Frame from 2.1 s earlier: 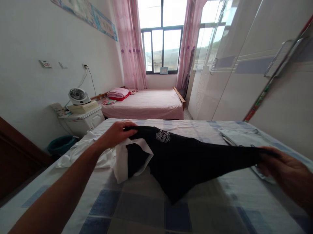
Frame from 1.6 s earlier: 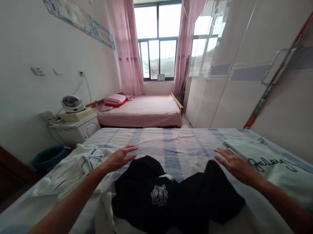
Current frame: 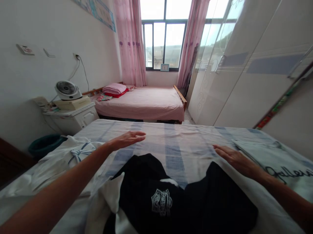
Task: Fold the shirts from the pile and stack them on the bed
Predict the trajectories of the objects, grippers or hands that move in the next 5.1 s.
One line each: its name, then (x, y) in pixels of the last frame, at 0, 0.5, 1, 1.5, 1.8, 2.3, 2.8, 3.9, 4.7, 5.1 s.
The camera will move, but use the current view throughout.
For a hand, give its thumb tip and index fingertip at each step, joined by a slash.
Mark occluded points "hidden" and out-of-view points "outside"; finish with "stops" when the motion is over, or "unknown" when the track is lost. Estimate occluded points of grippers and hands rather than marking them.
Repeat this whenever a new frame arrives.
black polo shirt with white collar: (183, 205) (178, 202) (178, 187) (178, 173) (171, 167) (186, 155) (175, 215) (175, 215) (183, 189) (180, 182)
left hand: (144, 138)/(146, 135) (119, 190)/(123, 184) unknown
right hand: (216, 150)/(211, 146) (233, 185)/(231, 185) unknown

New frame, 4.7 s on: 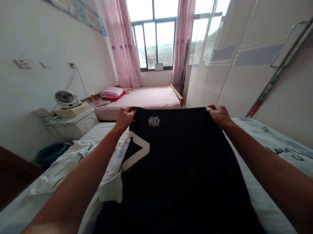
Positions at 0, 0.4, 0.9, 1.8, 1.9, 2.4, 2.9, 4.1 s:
black polo shirt with white collar: (177, 170) (177, 168) (182, 170) (189, 157) (189, 156) (186, 158) (185, 162) (174, 167)
left hand: (137, 111)/(138, 113) (134, 142)/(133, 136) (123, 176)/(128, 171) (127, 147)/(140, 146) (126, 141)/(138, 139) (131, 133)/(136, 133) (121, 140)/(121, 144) unknown

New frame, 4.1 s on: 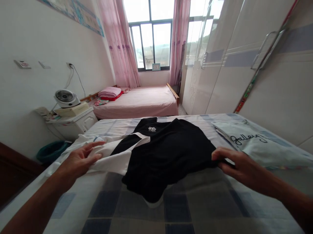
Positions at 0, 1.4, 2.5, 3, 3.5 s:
black polo shirt with white collar: (167, 151) (169, 156) (159, 158) (170, 159) (171, 158)
right hand: (218, 164)/(212, 163) (188, 133)/(187, 132) (176, 153)/(175, 152) (217, 134)/(217, 137) (187, 132)/(188, 128)

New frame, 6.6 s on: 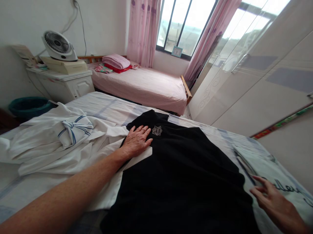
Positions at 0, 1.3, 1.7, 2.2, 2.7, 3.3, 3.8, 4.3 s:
black polo shirt with white collar: hidden (171, 167) (174, 169) (177, 168) (175, 166) (178, 166) (176, 165) (173, 166)

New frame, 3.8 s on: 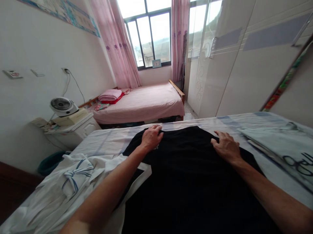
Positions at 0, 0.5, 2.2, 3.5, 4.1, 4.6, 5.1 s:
black polo shirt with white collar: (183, 175) (181, 178) (176, 129) (178, 162) (182, 159) (185, 164) (184, 163)
left hand: (162, 134)/(162, 129) (135, 140)/(130, 144) (86, 135)/(96, 126) (105, 195)/(116, 174) (133, 169)/(138, 157) (146, 162)/(151, 159) (153, 164)/(164, 160)
right hand: (213, 138)/(214, 132) (211, 140)/(216, 137) (272, 127)/(261, 113) (250, 180)/(243, 172) (242, 182)/(232, 166) (271, 210)/(259, 210) (237, 190)/(241, 194)

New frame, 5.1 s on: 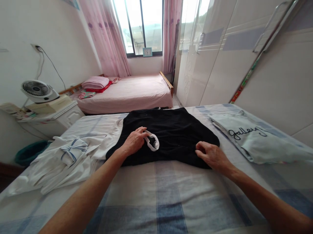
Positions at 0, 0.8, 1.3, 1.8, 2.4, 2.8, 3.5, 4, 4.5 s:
black polo shirt with white collar: (165, 136) (163, 131) (162, 133) (161, 135) (160, 135) (161, 134) (160, 134) (159, 135) (158, 135)
left hand: (142, 139)/(150, 136) (135, 128)/(136, 122) (117, 146)/(115, 150) (109, 164)/(114, 155) (113, 160)/(114, 157) (109, 158)/(107, 164) (142, 149)/(143, 139) (172, 147)/(174, 136) (173, 148)/(174, 137)
right hand: (197, 149)/(199, 152) (196, 129)/(190, 126) (194, 126)/(191, 121) (210, 152)/(210, 149) (213, 150)/(210, 142) (216, 152)/(211, 144) (191, 138)/(189, 131) (189, 116)/(191, 117) (169, 124)/(166, 120)

